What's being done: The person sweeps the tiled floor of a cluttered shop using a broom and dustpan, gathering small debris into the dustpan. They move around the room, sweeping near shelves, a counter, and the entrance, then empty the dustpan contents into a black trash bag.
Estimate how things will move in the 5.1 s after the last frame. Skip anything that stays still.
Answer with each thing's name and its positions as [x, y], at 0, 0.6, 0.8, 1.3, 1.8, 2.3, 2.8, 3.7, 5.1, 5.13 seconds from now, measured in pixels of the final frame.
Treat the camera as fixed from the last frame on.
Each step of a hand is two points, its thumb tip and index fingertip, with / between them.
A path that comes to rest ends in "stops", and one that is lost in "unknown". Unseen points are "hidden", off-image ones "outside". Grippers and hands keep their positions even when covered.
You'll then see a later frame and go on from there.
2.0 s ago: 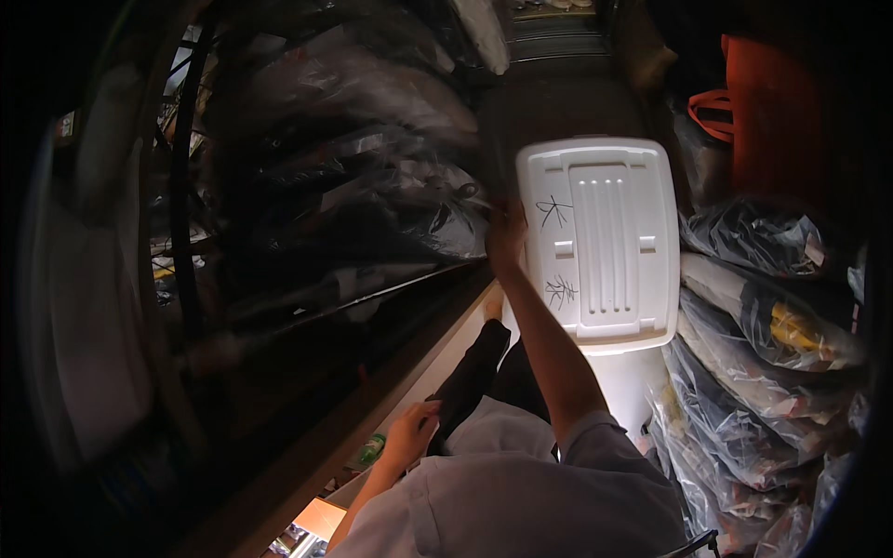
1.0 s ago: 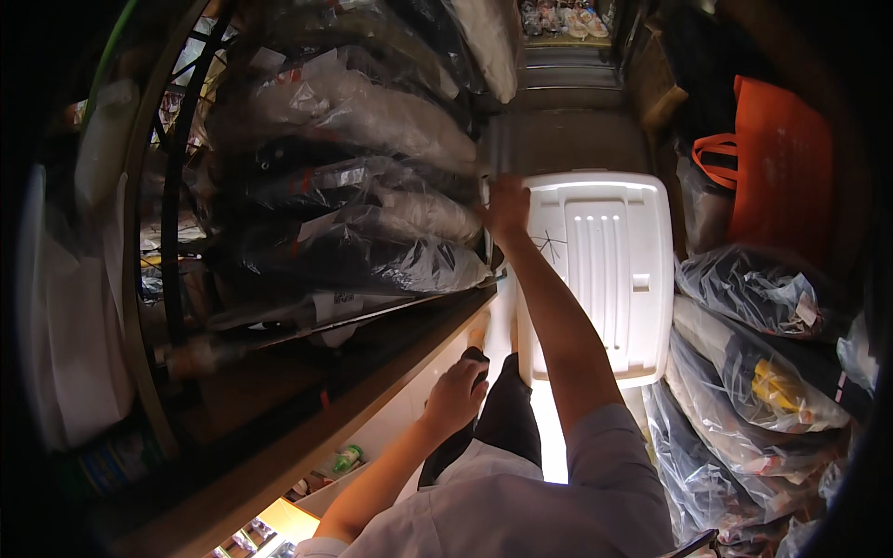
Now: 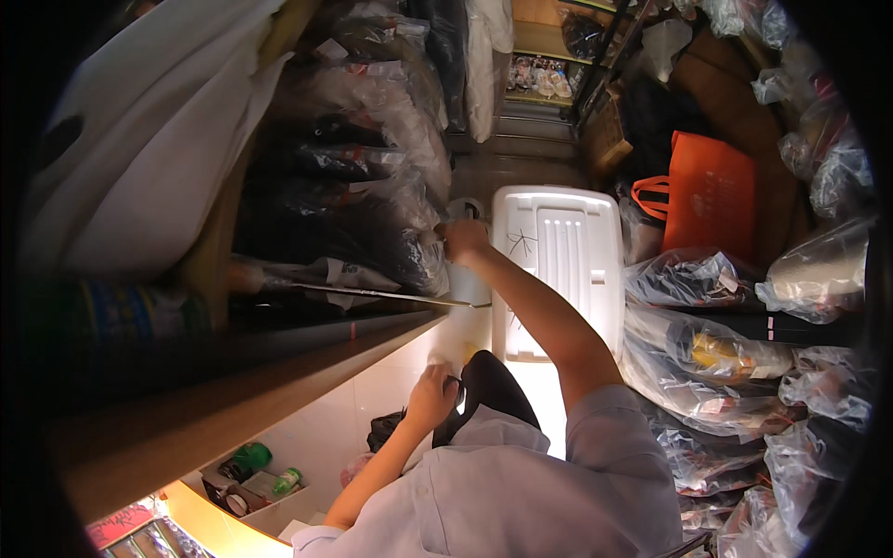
grey long-handled broom: [469, 216] [484, 173] [438, 189] [418, 182] [477, 280] [377, 473] [343, 535] [176, 414] [161, 399] [161, 399]
beige long-handled dustpan: [467, 209] [479, 242] [476, 247] [463, 246] [474, 312] [376, 442] [330, 499] [280, 429] hidden hidden
left hand: [455, 387]/[450, 368] [484, 358]/[480, 342] [486, 364]/[481, 348] [474, 378]/[466, 363] [505, 366]/[499, 349] [476, 445]/[500, 440] [352, 496]/[363, 491] [273, 464]/[280, 464] [168, 396]/[172, 397] [169, 397]/[172, 399]
right hand: [451, 249]/[441, 237] [486, 146]/[478, 133] [419, 161]/[414, 146] [401, 146]/[393, 132] [542, 162]/[532, 107] [419, 514]/[402, 470] [366, 543]/[374, 544] [197, 415]/[199, 415] [157, 330]/[158, 328] [156, 331]/[157, 330]

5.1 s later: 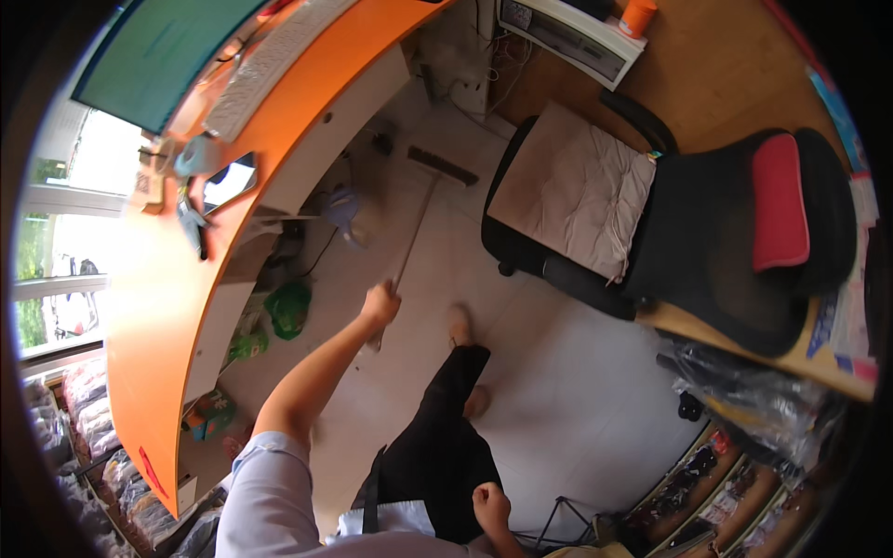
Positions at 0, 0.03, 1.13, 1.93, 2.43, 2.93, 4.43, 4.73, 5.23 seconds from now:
grey long-handled broom: [413, 234] [417, 223] [413, 297] [320, 401] [335, 471] [340, 421] [335, 429] stops
green plastic bag: [287, 308] [287, 308] [287, 308] [287, 308] [287, 308] [287, 308] [207, 427] [195, 396] [198, 372]
left hand: [397, 297]/[393, 295] [400, 279]/[397, 275] [405, 393]/[402, 369] [346, 465]/[340, 453] [382, 534]/[369, 524] [389, 489]/[374, 480] stops
right hand: [477, 489]/[480, 489] [478, 485]/[481, 485] [557, 433]/[557, 432] [544, 456]/[547, 453] [420, 420]/[415, 400] [283, 321]/[295, 283] [201, 421]/[197, 420] [192, 392]/[190, 394] [211, 382]/[210, 373]

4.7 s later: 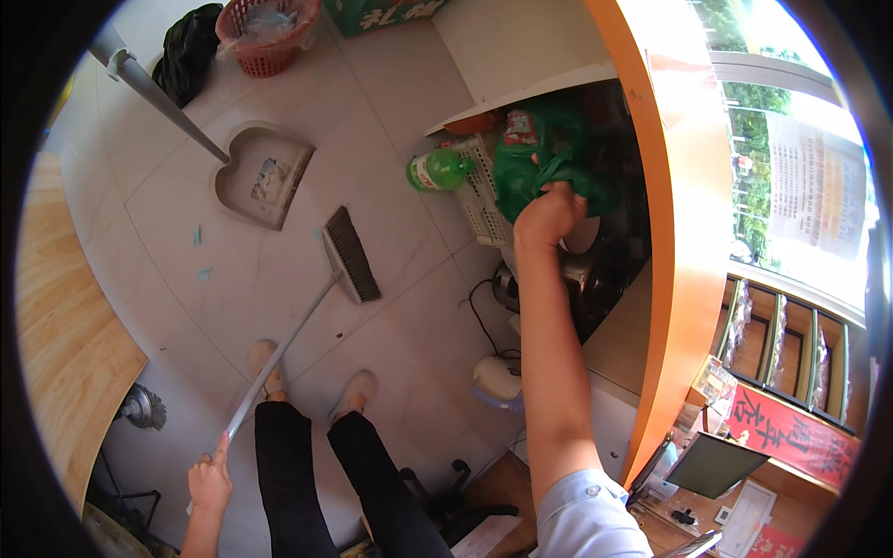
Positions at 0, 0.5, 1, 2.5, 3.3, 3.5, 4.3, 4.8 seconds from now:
grey long-handled broom: [289, 339] [288, 342] [293, 266] [307, 225] [369, 225] [333, 273] [321, 193] [362, 167]
green plastic bottle: [438, 170] [438, 170] [438, 170] [439, 299] [427, 366] [423, 369] [420, 358] [425, 326]
left hand: [221, 462]/[222, 436] [218, 460]/[222, 433] [213, 384]/[221, 339] [221, 328]/[235, 293] [288, 293]/[309, 268] [238, 368]/[251, 341] [192, 255]/[236, 211] [280, 213]/[335, 171]
right hand: [561, 175]/[560, 161] [504, 167]/[515, 176] [515, 198]/[537, 185] [467, 307]/[468, 303] [458, 392]/[460, 389] [450, 396]/[453, 394] [447, 388]/[450, 385] [443, 356]/[448, 354]

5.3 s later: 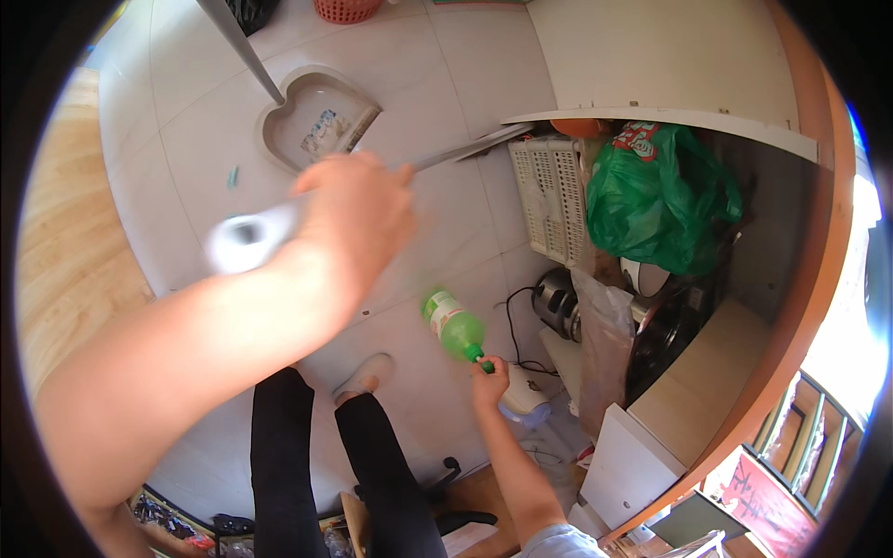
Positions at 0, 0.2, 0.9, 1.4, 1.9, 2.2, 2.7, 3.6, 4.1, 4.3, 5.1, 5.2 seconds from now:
grey long-handled broom: [440, 158] [322, 182] [273, 239] [287, 331] [325, 461] [332, 401] [275, 534] [240, 488] [279, 509] [253, 456] [162, 473] [167, 463]
green plastic bottle: [455, 326] [456, 333] [506, 221] [507, 198] stops
left hand: [350, 216]/[405, 167] [149, 273]/[193, 205] [157, 367]/[165, 331] [229, 464]/[225, 430] outside outside outside outside outside outside outside outside
right hand: [480, 366]/[487, 364] [468, 362]/[474, 359] [533, 246]/[538, 246] [485, 282]/[497, 270] [382, 529]/[375, 512] [465, 487]/[468, 483] [313, 536]/[298, 529] [264, 532]/[251, 525] [285, 497]/[274, 496] [303, 480]/[279, 471] [205, 483]/[192, 472] [218, 482]/[203, 471]

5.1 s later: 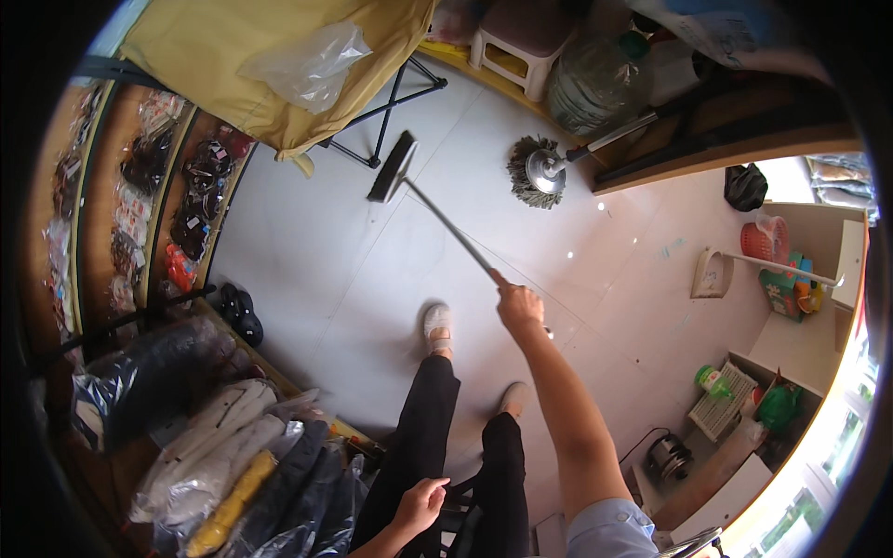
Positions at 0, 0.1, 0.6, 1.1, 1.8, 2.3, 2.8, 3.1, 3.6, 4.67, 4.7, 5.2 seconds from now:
grey long-handled broom: [449, 226] [469, 236] [632, 376] [588, 368] [569, 366] [561, 372] [565, 375] [665, 375] [429, 297] [623, 358] [616, 350] [578, 231]
spin mop with red and black handle: [544, 170] [544, 170] [544, 170] [548, 179] [540, 168] [520, 170] [399, 219] [347, 247] [295, 294] [366, 235] [385, 223] [477, 183]
left hand: [443, 491]/[446, 481] [431, 485]/[434, 475] [425, 421]/[430, 412] [657, 128]/[658, 112] [681, 81]/[674, 67] [472, 105]/[462, 92] [317, 184]/[300, 154] [239, 247]/[216, 237] [194, 321]/[181, 315] [241, 239]/[226, 228] [262, 215]/[248, 202] [498, 134]/[505, 118]
right hand: [511, 301]/[502, 279] [532, 320]/[525, 296] [637, 488]/[645, 469] [566, 491]/[573, 477] [547, 487]/[563, 469] [530, 473]/[544, 458] [545, 488]/[557, 475] [609, 519]/[626, 503] [475, 430]/[479, 407] [640, 470]/[649, 448] [635, 465]/[644, 443] [571, 308]/[573, 292]

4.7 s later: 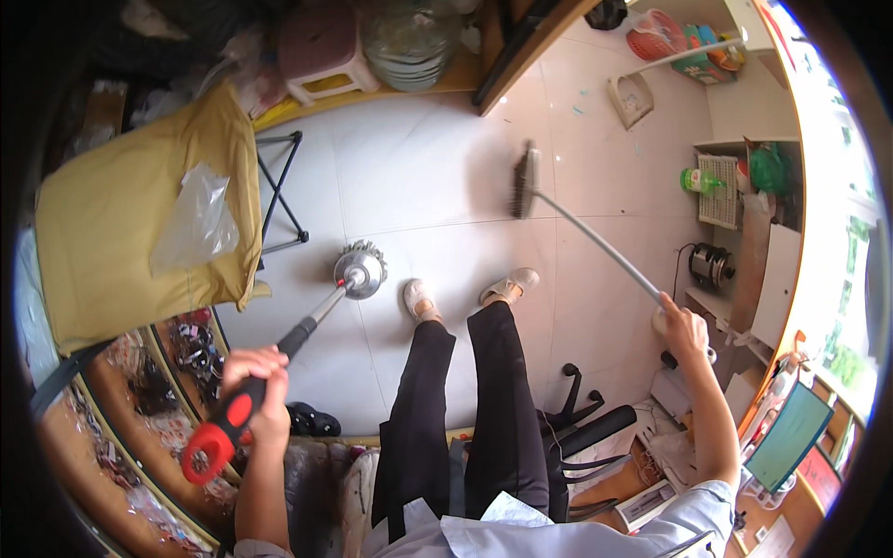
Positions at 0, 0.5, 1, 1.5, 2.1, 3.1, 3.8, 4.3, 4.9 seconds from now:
grey long-handled broom: [593, 236] [496, 168] [634, 192] [620, 164] [638, 321] [653, 216] [650, 170] [683, 182] [705, 118]
beige long-handled dustpan: [631, 99] [631, 99] [631, 99] [631, 99] [631, 99] [631, 99] [631, 99] [633, 99] [550, 29]
spin mop with red and black handle: [353, 276] [404, 188] [429, 162] [467, 132] stops
left hand: [283, 377]/[270, 381] [374, 189]/[369, 179] [423, 52]/[415, 47] outside [470, 89]/[450, 83] [639, 232]/[623, 228] [734, 84]/[748, 93] [695, 22]/[695, 22] outside
right hand: [670, 315]/[666, 293] [535, 229]/[528, 215] [679, 265]/[677, 248] [660, 213]/[654, 199] [641, 422]/[638, 410] [638, 224]/[638, 231] [644, 175]/[635, 183] [668, 189]/[668, 199] [699, 131]/[699, 136]

